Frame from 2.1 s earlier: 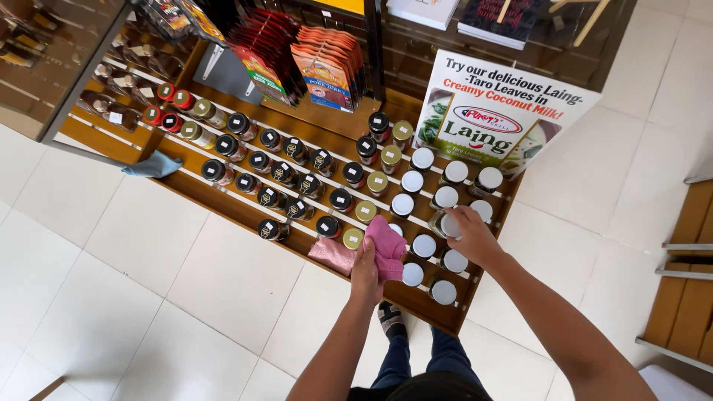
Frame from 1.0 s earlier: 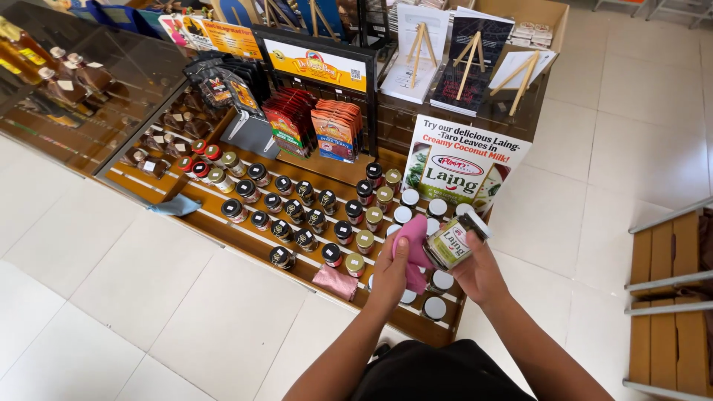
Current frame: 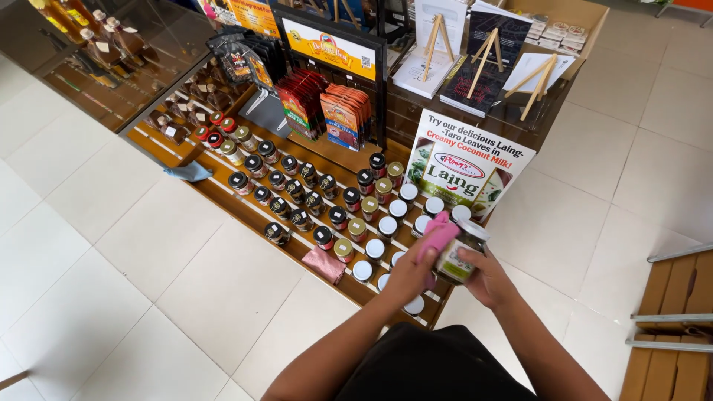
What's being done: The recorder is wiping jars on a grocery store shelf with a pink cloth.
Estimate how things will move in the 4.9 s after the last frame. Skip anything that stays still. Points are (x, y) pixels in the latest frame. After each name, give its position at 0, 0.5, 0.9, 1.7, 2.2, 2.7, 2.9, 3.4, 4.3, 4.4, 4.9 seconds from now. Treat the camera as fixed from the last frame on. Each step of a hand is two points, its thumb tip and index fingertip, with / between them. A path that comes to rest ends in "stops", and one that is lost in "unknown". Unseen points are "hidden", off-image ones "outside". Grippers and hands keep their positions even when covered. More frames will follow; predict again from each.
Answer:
pink cleaning cloth: (436, 239) (432, 249) (439, 233) (430, 256) (443, 231) (434, 249) (437, 267) (428, 227) (421, 243) (418, 244) (388, 240)
white-lidded Laing jar: (460, 252) (455, 235) (473, 243) (455, 247) (468, 248) (469, 241) (449, 231) (460, 242) (442, 236) stops
left hand: (439, 253)/(440, 228) (424, 225)/(446, 220) (437, 237)/(446, 225) (421, 231)/(441, 223) (443, 241)/(449, 226) (420, 218)/(442, 224) (422, 221)/(447, 222) (422, 228)/(431, 215) (406, 221)/(426, 214) (403, 221)/(421, 217) (373, 220)/(390, 223)
right hand: (463, 250)/(458, 227) (445, 247)/(469, 215) (487, 235)/(473, 223) (471, 235)/(467, 224) (487, 235)/(465, 228) (484, 241)/(476, 216) (451, 235)/(467, 207) (487, 228)/(461, 217) (434, 237)/(452, 210) (433, 232)/(450, 211) (441, 235)/(455, 220)

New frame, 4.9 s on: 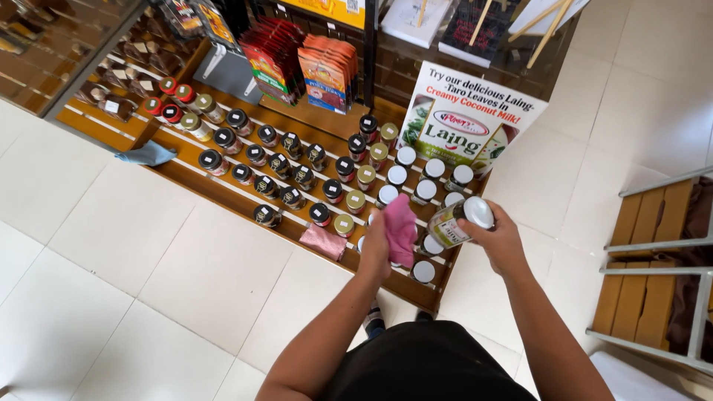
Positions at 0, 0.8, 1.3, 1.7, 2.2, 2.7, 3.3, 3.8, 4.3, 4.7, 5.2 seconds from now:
pink cleaning cloth: (400, 229) (380, 215) (380, 212) (378, 216) (376, 218) (380, 217) (379, 220) (377, 222) (373, 225) (370, 226) (382, 222)
white-lidded Laing jar: (460, 222) (424, 171) (410, 182) (407, 183) (410, 187) (411, 182) (411, 183) (411, 183) (416, 179) stops
white-lidded Laing jar: (401, 237) (401, 237) (401, 237) (401, 237) (401, 237) (401, 237) (401, 237) (401, 237) (401, 237) (405, 236) (415, 210)
left hand: (382, 210)/(400, 210) (369, 205)/(375, 200) (368, 204)/(373, 198) (365, 208)/(371, 202) (364, 210)/(370, 203) (368, 208)/(374, 202) (366, 211)/(372, 205) (364, 211)/(370, 206) (361, 216)/(367, 209) (357, 216)/(364, 208) (371, 206)/(378, 201)
right hand: (462, 223)/(472, 202) (416, 207)/(428, 190) (404, 220)/(414, 200) (405, 221)/(414, 200) (413, 220)/(420, 200) (412, 224)/(408, 206) (412, 223)/(408, 207) (413, 222)/(409, 206) (405, 228)/(404, 214) (406, 243)/(409, 220) (410, 225)/(425, 193)

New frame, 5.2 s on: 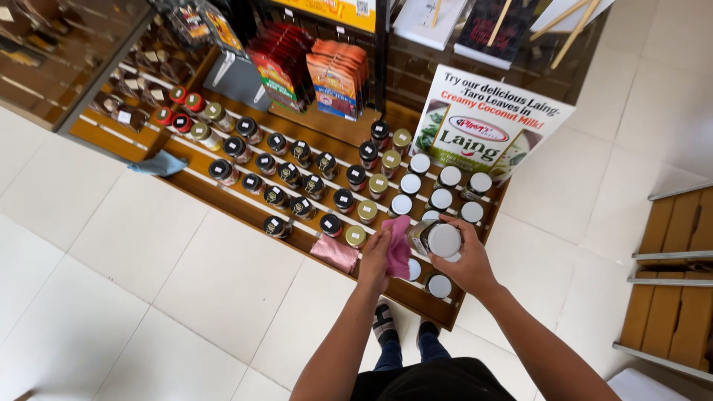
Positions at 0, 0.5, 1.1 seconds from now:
pink cleaning cloth: (398, 246) (421, 254) (459, 223)
white-lidded Laing jar: (435, 238) (455, 254) (485, 268)
left hand: (385, 231)/(392, 224) (410, 228)/(422, 225) (466, 231)/(465, 217)
right hand: (430, 257)/(445, 221) (435, 262)/(464, 218) (465, 283)/(482, 226)

